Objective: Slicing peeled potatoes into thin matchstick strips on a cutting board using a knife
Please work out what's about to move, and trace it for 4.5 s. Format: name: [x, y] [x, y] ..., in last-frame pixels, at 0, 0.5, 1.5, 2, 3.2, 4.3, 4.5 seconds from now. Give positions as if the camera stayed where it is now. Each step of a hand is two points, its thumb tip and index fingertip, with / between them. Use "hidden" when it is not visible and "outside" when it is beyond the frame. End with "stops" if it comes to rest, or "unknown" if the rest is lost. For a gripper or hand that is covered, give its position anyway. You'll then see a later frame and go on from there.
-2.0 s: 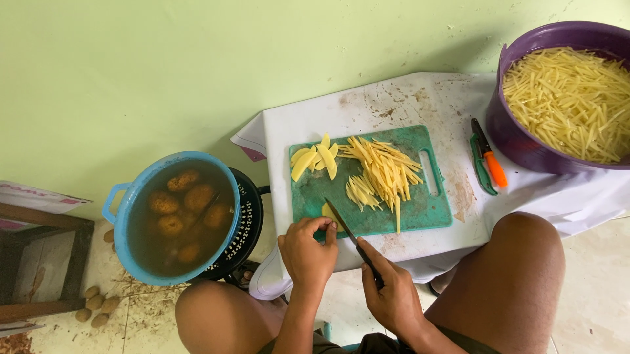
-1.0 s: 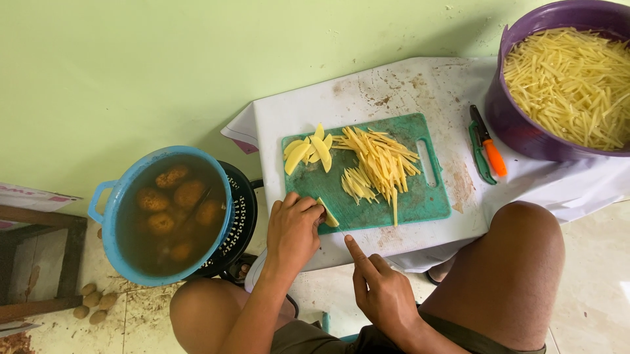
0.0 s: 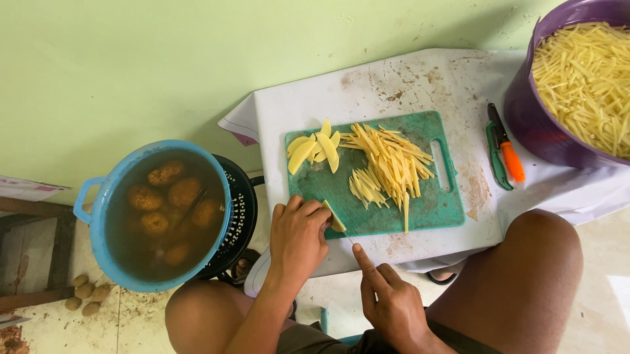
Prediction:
black-handled kitchen knife: [354, 244] [352, 241] [352, 236] [365, 235] [350, 241] [353, 245] [351, 240]
right hand: [370, 276]/[359, 247] [366, 273]/[357, 243] [367, 270]/[359, 240] [378, 267]/[371, 238] [362, 274]/[355, 243] [366, 278]/[359, 247] [364, 274]/[356, 242]

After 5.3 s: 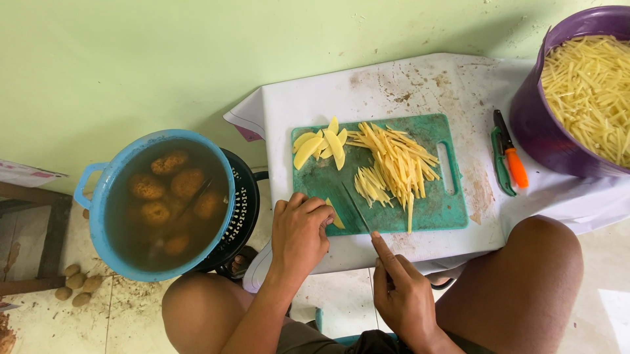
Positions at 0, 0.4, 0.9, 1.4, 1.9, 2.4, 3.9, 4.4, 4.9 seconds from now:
black-handled kitchen knife: [372, 234] [356, 241] [353, 240] [352, 241] [351, 238] [350, 235] [356, 241] stops
right hand: [380, 265]/[377, 235] [365, 273]/[361, 242] [362, 275]/[357, 243] [361, 275]/[357, 242] [360, 272]/[355, 239] [359, 270]/[354, 236] [364, 272]/[360, 240] stops

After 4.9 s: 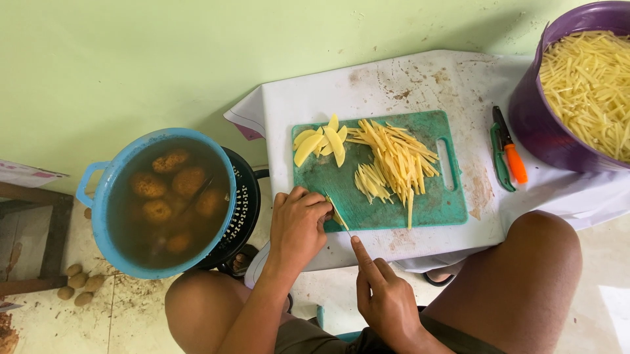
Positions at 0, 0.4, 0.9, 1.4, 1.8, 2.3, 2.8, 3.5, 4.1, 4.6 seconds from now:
black-handled kitchen knife: [352, 237] [351, 233] [349, 232] [354, 245] [357, 250] [375, 230] [354, 236] stops
right hand: [364, 272]/[359, 239] [361, 266]/[355, 234] [358, 262]/[353, 230] [366, 278]/[359, 245] [369, 281]/[359, 249] [386, 259]/[377, 230] [367, 267]/[358, 234] stops

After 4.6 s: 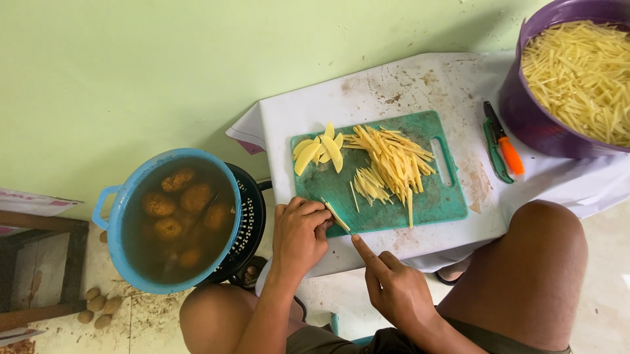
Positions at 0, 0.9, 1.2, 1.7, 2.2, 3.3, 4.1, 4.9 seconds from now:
right hand: [374, 267]/[357, 237] [376, 271]/[365, 241] [375, 263]/[365, 232] [377, 265]/[363, 236] [374, 267]/[361, 237] [382, 263]/[371, 235] [373, 268]/[361, 239] [373, 268]/[360, 236]

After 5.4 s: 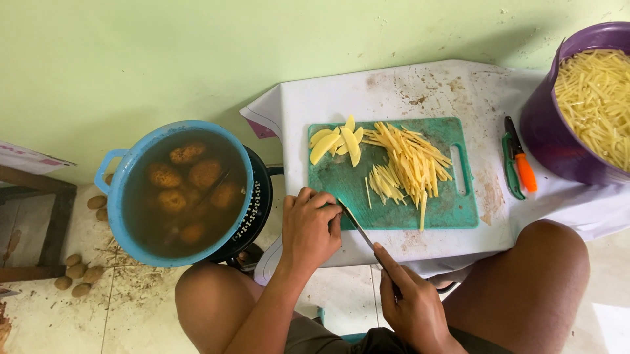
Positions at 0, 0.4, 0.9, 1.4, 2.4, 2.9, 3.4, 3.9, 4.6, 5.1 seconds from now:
black-handled kitchen knife: [374, 247] [382, 225] [402, 219] [402, 221] [402, 225] [412, 224] [415, 225] [400, 230] [388, 235] [380, 238]
small peeled potato slice: [345, 209] [362, 199] [379, 191] [383, 185] stops
long peeled potato slice: [323, 148] [323, 148] [323, 148] [323, 148] [323, 148] [328, 141] [329, 160] [350, 205] [355, 211] [355, 212]
left hand: [337, 213]/[339, 214] [337, 206]/[340, 197] [388, 229]/[380, 198] [404, 234]/[397, 188] [326, 184]/[323, 165] [315, 159]/[323, 147] [321, 166]/[329, 162] [350, 206]/[344, 207] [351, 212]/[349, 210] [345, 211]/[349, 206]
right hand: [386, 276]/[378, 244] [400, 251]/[380, 230] [416, 243]/[399, 222] [415, 247]/[397, 227] [412, 250]/[409, 224] [419, 251]/[422, 222] [422, 252]/[424, 223] [410, 257]/[408, 227] [398, 261]/[394, 231] [389, 266]/[385, 238]

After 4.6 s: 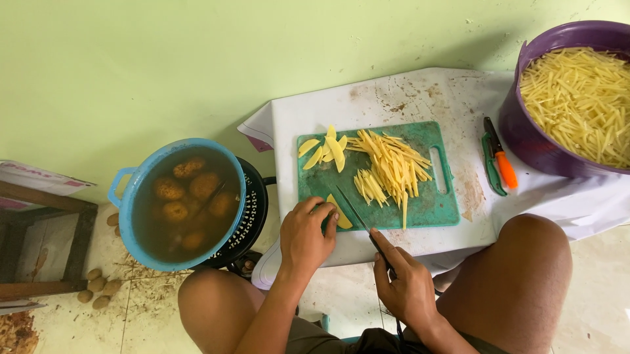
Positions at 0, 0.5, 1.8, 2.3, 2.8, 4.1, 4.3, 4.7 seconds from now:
black-handled kitchen knife: [370, 233] [362, 236] [358, 234] [355, 230] [354, 227] [358, 235] stops
left hand: [335, 213]/[333, 211] [330, 213]/[333, 208] [325, 212]/[333, 207] [326, 210]/[333, 207] [326, 212]/[332, 210] stops
right hand: [381, 258]/[374, 229] [373, 263]/[365, 236] [370, 262]/[361, 233] [365, 257]/[357, 227] [363, 255]/[357, 225] [368, 260]/[361, 234] stops

